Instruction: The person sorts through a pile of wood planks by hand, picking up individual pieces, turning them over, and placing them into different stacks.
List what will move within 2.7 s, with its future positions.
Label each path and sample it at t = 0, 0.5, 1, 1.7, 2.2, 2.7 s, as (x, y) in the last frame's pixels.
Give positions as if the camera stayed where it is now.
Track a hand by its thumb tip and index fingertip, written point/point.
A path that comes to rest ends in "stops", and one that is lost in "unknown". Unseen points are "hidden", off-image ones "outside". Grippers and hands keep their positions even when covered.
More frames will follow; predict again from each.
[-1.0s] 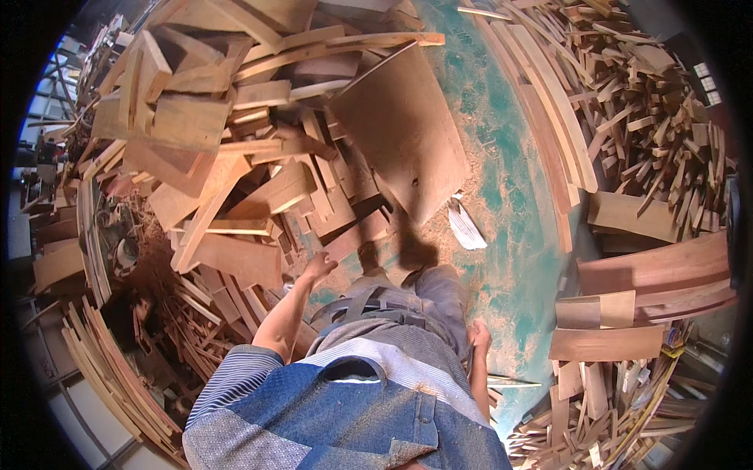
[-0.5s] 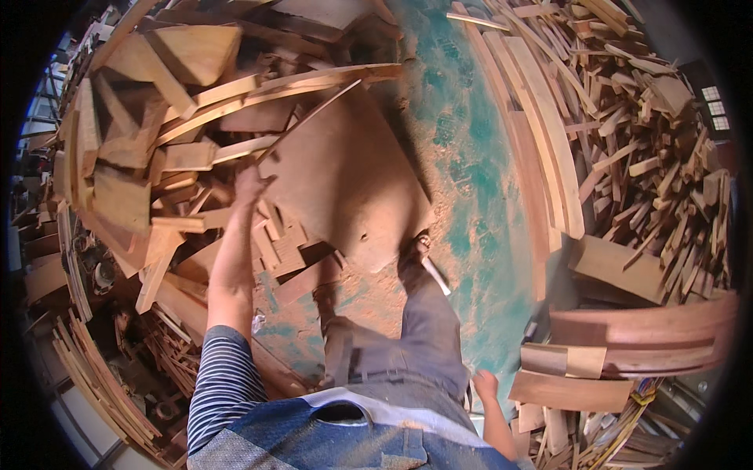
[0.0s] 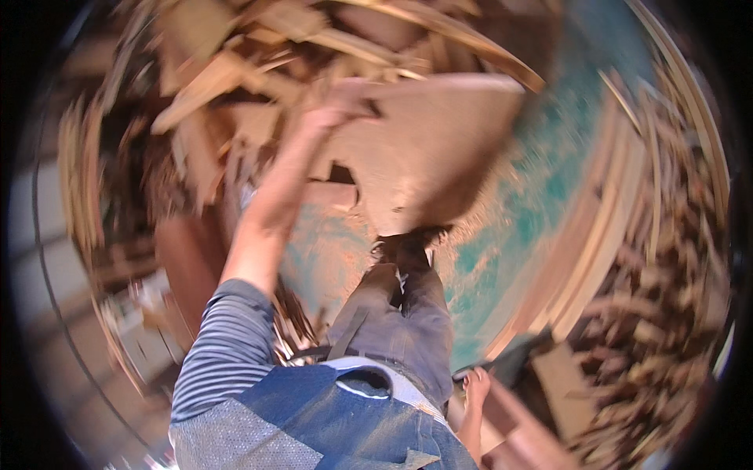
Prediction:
large brown plywood board: (421, 150) (441, 247) (428, 284) (432, 283) (447, 245) (460, 166)
left hand: (378, 119)/(376, 92) (407, 290)/(404, 270) (385, 345)/(387, 329) (389, 349)/(387, 341) (402, 315)/(404, 305) (526, 177)/(515, 158)
right hand: (472, 373)/(473, 369) (522, 289)/(517, 246) (501, 301)/(488, 289) (501, 303)/(486, 294) (538, 261)/(517, 248) (531, 167)/(519, 129)

